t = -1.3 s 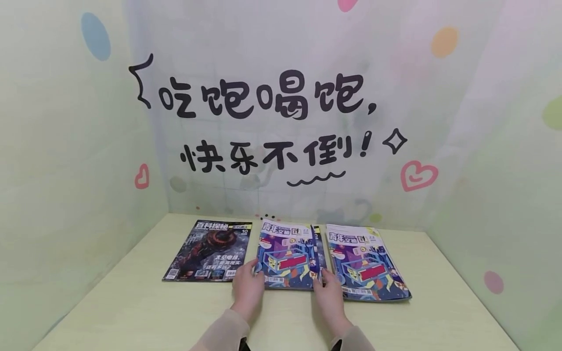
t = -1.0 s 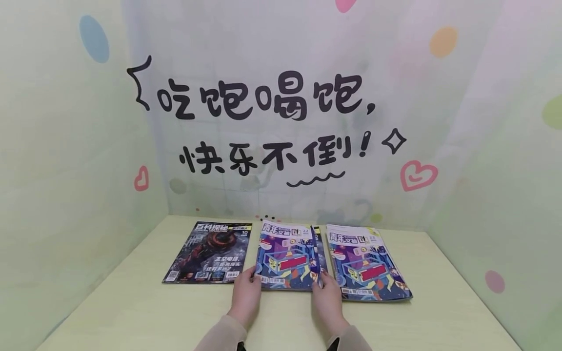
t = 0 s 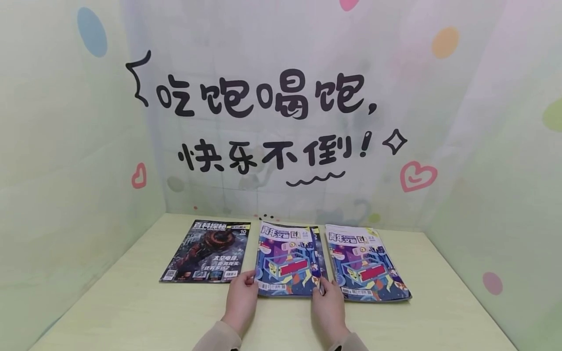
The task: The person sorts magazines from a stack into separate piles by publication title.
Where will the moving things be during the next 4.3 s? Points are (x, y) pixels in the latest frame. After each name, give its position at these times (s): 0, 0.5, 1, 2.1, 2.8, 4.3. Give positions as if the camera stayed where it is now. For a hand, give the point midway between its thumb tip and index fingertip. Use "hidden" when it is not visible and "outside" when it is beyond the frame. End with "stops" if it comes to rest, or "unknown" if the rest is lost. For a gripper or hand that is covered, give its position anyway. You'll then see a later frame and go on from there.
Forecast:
colorful purple cartoon magazine: (286, 259) (288, 261) (288, 262) (288, 262) (289, 260) (363, 265)
left hand: (246, 276) (247, 278) (247, 278) (247, 281) (248, 280) (327, 281)
right hand: (309, 281) (311, 282) (312, 284) (313, 284) (314, 283) (394, 290)

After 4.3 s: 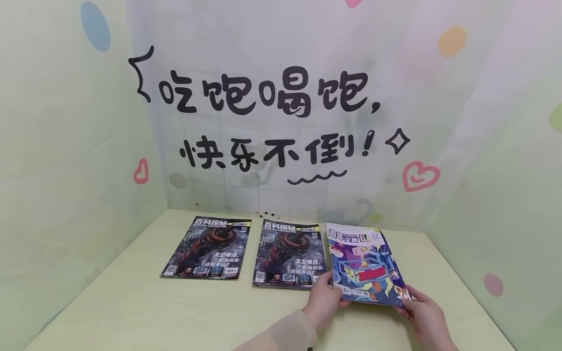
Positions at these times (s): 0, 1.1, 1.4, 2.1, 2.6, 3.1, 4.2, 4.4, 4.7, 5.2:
left hand: (327, 280) (330, 289) (321, 287) (266, 265) (249, 268) (248, 272) (246, 274) stops
right hand: (394, 290) (400, 291) (384, 280) (315, 272) (311, 275) (309, 277) (313, 278) stops

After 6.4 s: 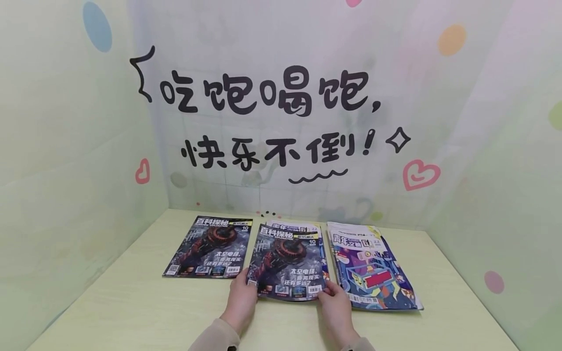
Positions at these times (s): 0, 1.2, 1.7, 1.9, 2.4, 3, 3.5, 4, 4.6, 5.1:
dark science magazine: (286, 262) (285, 257) (255, 253) (240, 252) (217, 251) (211, 255) stops
colorful purple cartoon magazine: (301, 230) (301, 230) (301, 230) (301, 230) (301, 230) (301, 230) (301, 230) (301, 230) (295, 256) (296, 254)
left hand: (241, 274) (240, 274) (208, 270) (194, 269) (170, 268) (159, 274) (155, 270) (205, 261) (256, 267) (257, 270)
right hand: (314, 284) (311, 283) (281, 275) (266, 269) (241, 265) (232, 276) (228, 280) (259, 280) (308, 269) (311, 275)

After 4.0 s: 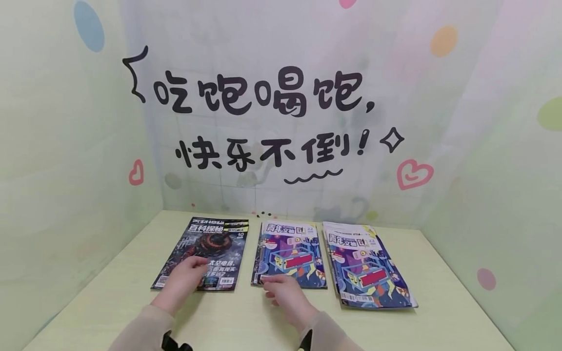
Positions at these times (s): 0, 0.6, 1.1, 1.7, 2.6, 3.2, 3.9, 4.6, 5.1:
left hand: (200, 263) (252, 267) (253, 271) (252, 273) (251, 277) stops
right hand: (255, 281) (304, 269) (307, 275) (305, 275) (307, 279) (309, 281) stops

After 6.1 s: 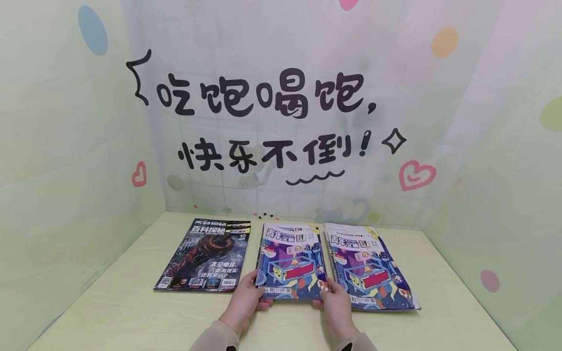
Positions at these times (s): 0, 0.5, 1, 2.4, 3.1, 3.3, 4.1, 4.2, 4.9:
colorful purple cartoon magazine: (291, 264) (301, 260) (343, 264) (371, 278) stops
colorful purple cartoon magazine: (290, 230) (290, 230) (290, 230) (290, 230) (290, 230) (290, 230) (292, 257) stops
left hand: (252, 278) (260, 276) (305, 277) (328, 297) (279, 270) (268, 268) (254, 274) stops
right hand: (315, 284) (328, 282) (373, 288) (398, 290) (321, 270) (312, 271) (306, 276) stops

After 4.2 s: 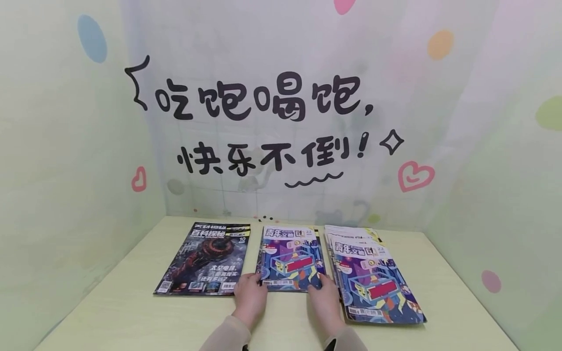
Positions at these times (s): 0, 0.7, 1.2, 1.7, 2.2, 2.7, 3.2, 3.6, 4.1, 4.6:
colorful purple cartoon magazine: (292, 258) (290, 260) (290, 259) (290, 259) (290, 258) (290, 259) (290, 261) (290, 261) (290, 256) (306, 254)
left hand: (254, 277) (253, 277) (252, 275) (252, 278) (251, 281) (251, 280) (253, 277) (255, 279) (252, 275) (267, 276)
right hand: (306, 279) (308, 279) (308, 279) (312, 284) (309, 278) (313, 276) (314, 281) (313, 281) (314, 278) (332, 278)

